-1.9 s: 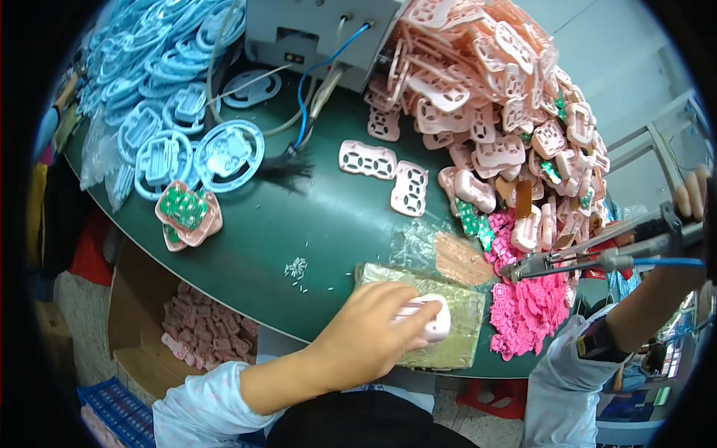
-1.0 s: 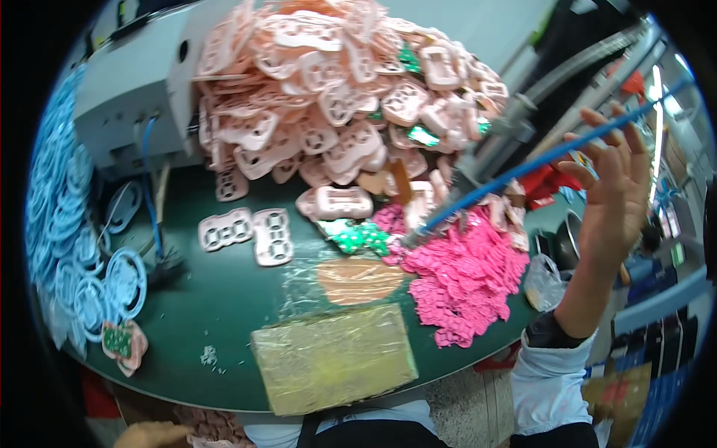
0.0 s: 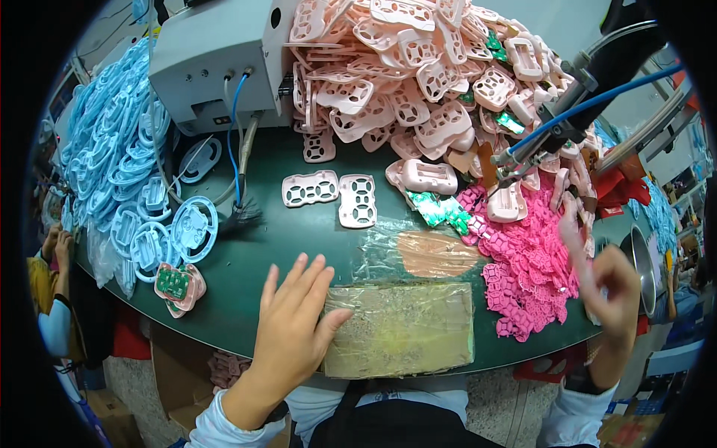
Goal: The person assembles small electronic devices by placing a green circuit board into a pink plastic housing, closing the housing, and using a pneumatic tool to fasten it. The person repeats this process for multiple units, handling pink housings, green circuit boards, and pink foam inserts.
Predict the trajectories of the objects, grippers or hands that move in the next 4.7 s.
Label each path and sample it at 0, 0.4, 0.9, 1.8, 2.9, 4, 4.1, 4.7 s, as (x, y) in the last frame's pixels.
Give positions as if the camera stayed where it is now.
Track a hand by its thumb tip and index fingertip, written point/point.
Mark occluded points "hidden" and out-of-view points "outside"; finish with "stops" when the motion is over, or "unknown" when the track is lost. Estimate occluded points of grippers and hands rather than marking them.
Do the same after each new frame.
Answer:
pink back housing shell: (576, 241) (473, 336) (429, 328) (413, 326) (379, 313) (406, 361) (406, 360) (398, 351)
green circuit board: hidden hidden (426, 282) hidden (428, 321) (402, 371) (405, 371) (403, 390)
left hand: (340, 314)/(330, 272) (316, 273)/(299, 249) (408, 381)/(417, 322) (402, 357)/(394, 324) (369, 341)/(359, 305) (377, 382)/(378, 366) (378, 385)/(381, 367) (372, 380)/(383, 368)
right hand: (583, 281)/(594, 285) (492, 368)/(496, 363) (450, 371)/(446, 365) (417, 332)/(401, 302) (439, 340)/(427, 305) (415, 355)/(409, 343) (416, 353)/(410, 341) (423, 366)/(413, 358)

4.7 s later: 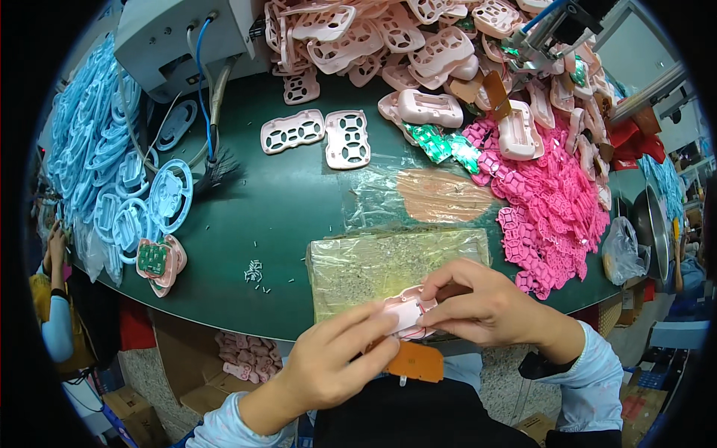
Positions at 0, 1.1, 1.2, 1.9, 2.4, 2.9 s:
green circuit board: (412, 361) (436, 366) (437, 366) (412, 327) (393, 324) (399, 321)
left hand: (377, 350)/(388, 336) (398, 365)/(414, 355) (397, 364)/(413, 355) (382, 342)/(385, 320) (389, 350)/(381, 301) (385, 363)/(396, 326)
right hand: (435, 330)/(423, 322) (434, 328)/(431, 313) (434, 328)/(431, 313) (445, 326)/(431, 307) (433, 336)/(417, 322) (438, 332)/(413, 321)

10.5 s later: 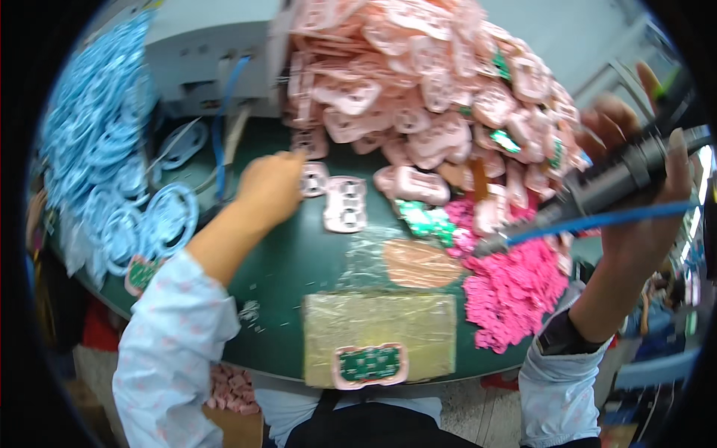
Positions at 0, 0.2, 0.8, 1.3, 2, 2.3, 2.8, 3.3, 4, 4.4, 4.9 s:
pneumatic screwdriver with blue hose: (616, 179) (584, 116) stops
pink back housing shell: (371, 365) (371, 365) (371, 365) (371, 365) (371, 365) (371, 365) (371, 365) (371, 365) (360, 370) (383, 352) (380, 358)
green circuit board: (371, 364) (371, 364) (371, 364) (371, 364) (371, 364) (371, 364) (371, 364) (371, 364) (362, 367) (395, 346) (392, 354)
pink faceplate with button holes: (310, 179) (306, 180) (383, 320) (391, 351) (398, 354) (401, 349) (395, 338) (395, 349) (412, 360) (399, 367) (396, 370)
hot pink button insert: hidden hidden (496, 286) (401, 376) (409, 356) (410, 352) (403, 345) (395, 353) (413, 357) (401, 365) (397, 373)
left hand: (293, 193)/(297, 162) (298, 194)/(291, 190) (342, 284)/(387, 288) (395, 354)/(409, 312) (400, 375)/(405, 323) (393, 365)/(396, 321) (377, 354)/(375, 316) (369, 362)/(376, 341) (363, 390)/(356, 344) (371, 392)/(365, 348) (374, 396)/(373, 352)
right hand: (683, 134)/(632, 77) (624, 235)/(625, 201) (491, 304)/(486, 280) (427, 368)/(400, 356) (414, 347)/(408, 322) (418, 340)/(415, 319) (421, 346)/(435, 288) (416, 359)/(411, 340) (438, 347)/(440, 347) (424, 354)/(426, 353) (425, 359)/(427, 353)

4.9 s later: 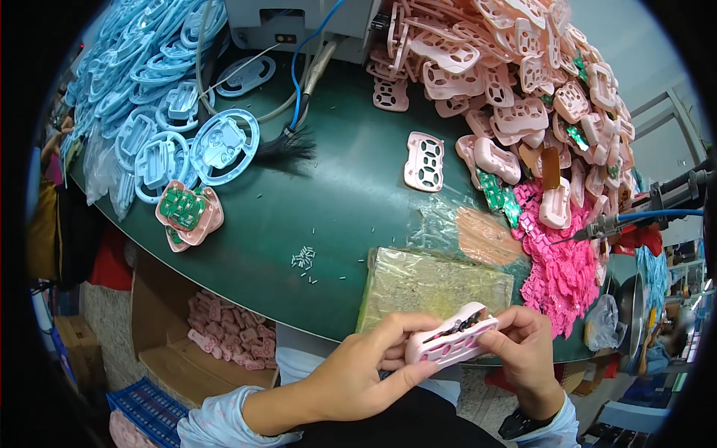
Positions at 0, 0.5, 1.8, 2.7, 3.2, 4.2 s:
pink back housing shell: (446, 328) (431, 308) (428, 298) stops
green circuit board: (459, 325) (432, 307) (428, 299) stops
pink faceplate with button holes: (454, 344) (454, 337) (440, 325) (431, 289) (417, 302) (436, 346)
hot pink button insert: (454, 347) (454, 339) (438, 328) (437, 293) (416, 312) (452, 355)
left hand: (431, 369)/(434, 321) (418, 353)/(407, 292) (429, 366)/(446, 347) (434, 324)/(446, 286) (432, 311)/(432, 268) (406, 364)/(439, 349)
right hand: (481, 336)/(482, 330) (485, 339)/(488, 331) (447, 349)/(465, 305) (463, 312)/(464, 312) (447, 326)/(451, 329) (463, 326)/(446, 317)

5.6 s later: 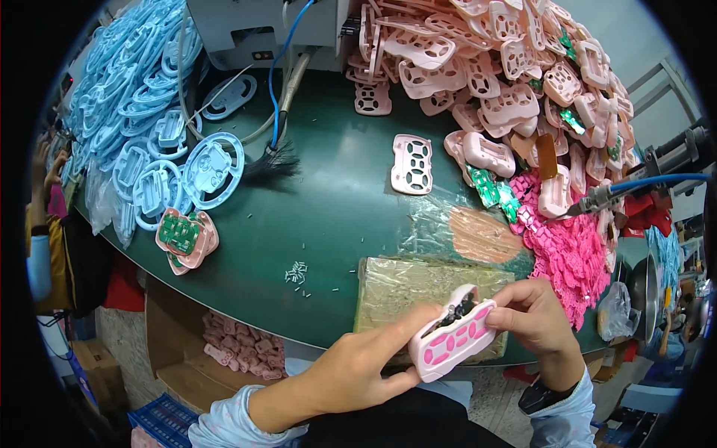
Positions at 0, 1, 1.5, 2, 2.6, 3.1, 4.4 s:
pink back housing shell: (448, 318) (451, 338) (448, 335) (448, 336) (442, 352) (440, 358) (454, 357)
green circuit board: (457, 311) (468, 335) (463, 333) (466, 331) hidden hidden hidden
pink faceplate with button holes: (456, 340) (456, 357) (452, 353) (452, 351) (444, 367) (437, 375) (453, 367)
hot pink button insert: (457, 338) (455, 362) (452, 358) (451, 356) (442, 367) (435, 376) hidden
left hand: (421, 372)/(439, 304) (418, 397)/(434, 331) (423, 385)/(437, 323) (426, 385)/(437, 325) (415, 385)/(431, 342) (413, 385)/(430, 347) (444, 383)/(449, 337)
right hand: (488, 317)/(480, 312) (494, 343)/(488, 331) (488, 345)/(484, 330) (486, 341)/(483, 329) (480, 379)/(472, 324) (459, 377)/(461, 345) (468, 373)/(469, 334)

